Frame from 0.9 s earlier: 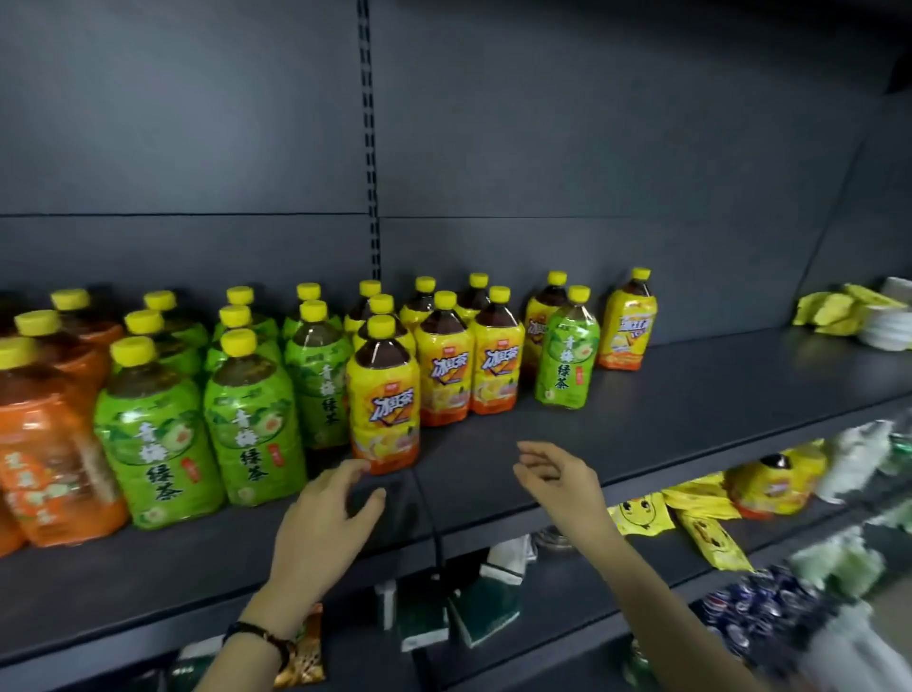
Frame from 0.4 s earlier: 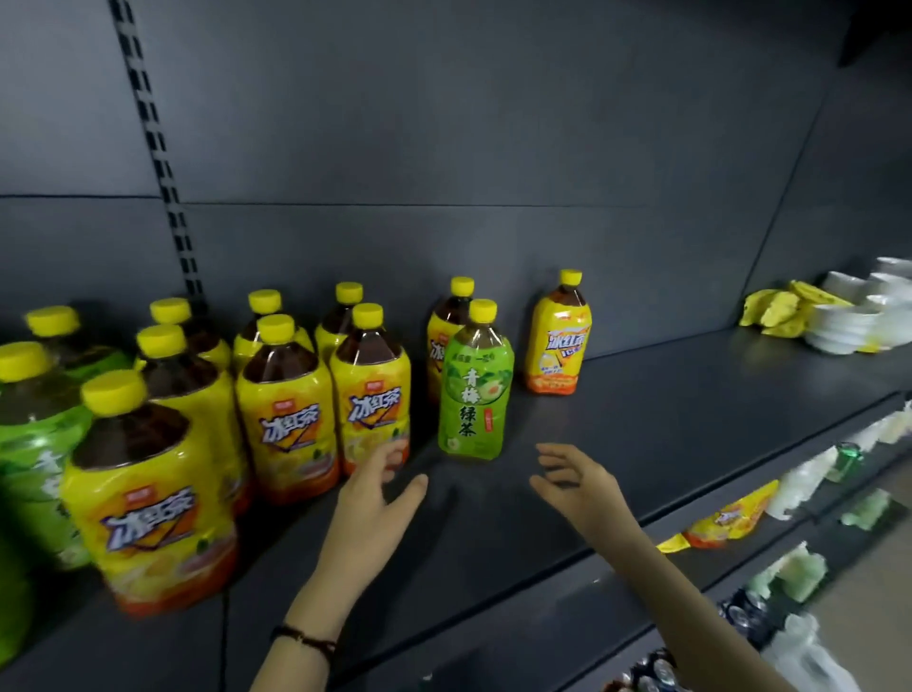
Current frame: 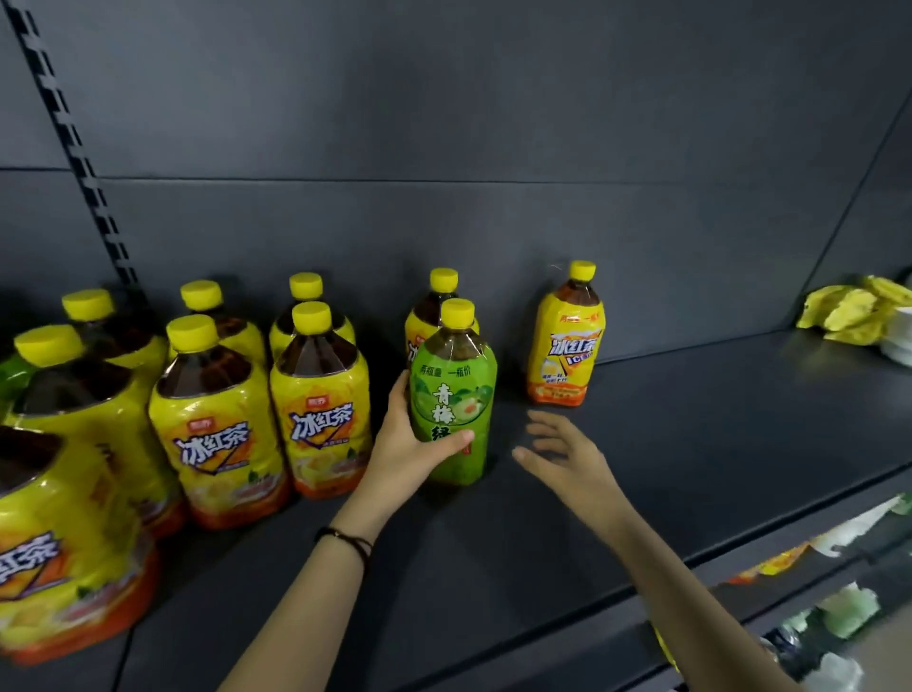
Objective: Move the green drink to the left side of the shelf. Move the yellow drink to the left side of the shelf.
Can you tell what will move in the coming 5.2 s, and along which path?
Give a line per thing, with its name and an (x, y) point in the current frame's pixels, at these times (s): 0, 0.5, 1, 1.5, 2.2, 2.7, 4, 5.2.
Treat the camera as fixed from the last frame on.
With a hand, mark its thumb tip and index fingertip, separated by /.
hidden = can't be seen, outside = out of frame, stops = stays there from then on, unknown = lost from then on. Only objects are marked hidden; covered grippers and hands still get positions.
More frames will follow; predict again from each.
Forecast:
green plum tea bottle: (453, 399) (454, 428) (280, 566) outside outside outside hidden outside
yellow iced tea bottle: (429, 322) (429, 322) (429, 322) (429, 322) (429, 322) (429, 322) (442, 356) (392, 464)
yellow iced tea bottle with white ICE logo: (567, 338) (567, 338) (567, 338) (567, 338) (567, 338) (567, 338) (568, 339) (490, 438)
yellow iced tea bottle: (50, 535) (50, 535) (50, 535) (39, 526) (114, 528) (94, 515) (83, 516) (83, 516)
left hand: (472, 436)/(414, 371) (481, 476)/(418, 417) (342, 623)/(231, 561) outside outside outside (482, 352)/(408, 314) (416, 524)/(348, 469)
right hand: (514, 451)/(525, 413) (493, 436)/(473, 400) (339, 543)/(325, 504) (38, 597)/(120, 493) (117, 587)/(151, 505) (89, 577)/(158, 466) (563, 362)/(584, 323) (493, 488)/(504, 412)

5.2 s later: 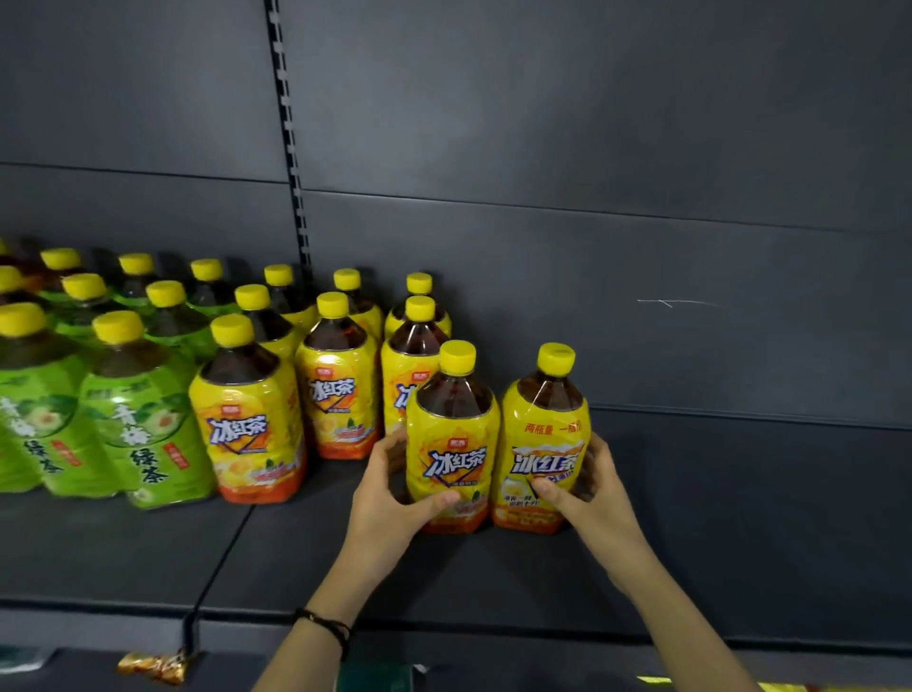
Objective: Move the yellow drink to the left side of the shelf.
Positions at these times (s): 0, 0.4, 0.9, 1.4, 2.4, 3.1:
yellow iced tea bottle: (453, 442) (352, 442) (321, 431) (321, 426) (329, 422) (329, 422)
yellow iced tea bottle with white ICE logo: (543, 444) (434, 447) (402, 437) (406, 424) (407, 425) (416, 417)
left hand: (459, 496)/(416, 434) (354, 495)/(301, 431) (324, 481)/(207, 413) (303, 460)/(200, 418) (149, 469)/outside (141, 469)/(24, 413)
right hand: (533, 487)/(565, 426) (428, 489)/(471, 426) (396, 472)/(442, 411) (398, 460)/(444, 403) (322, 499)/(417, 437) (334, 478)/(417, 432)

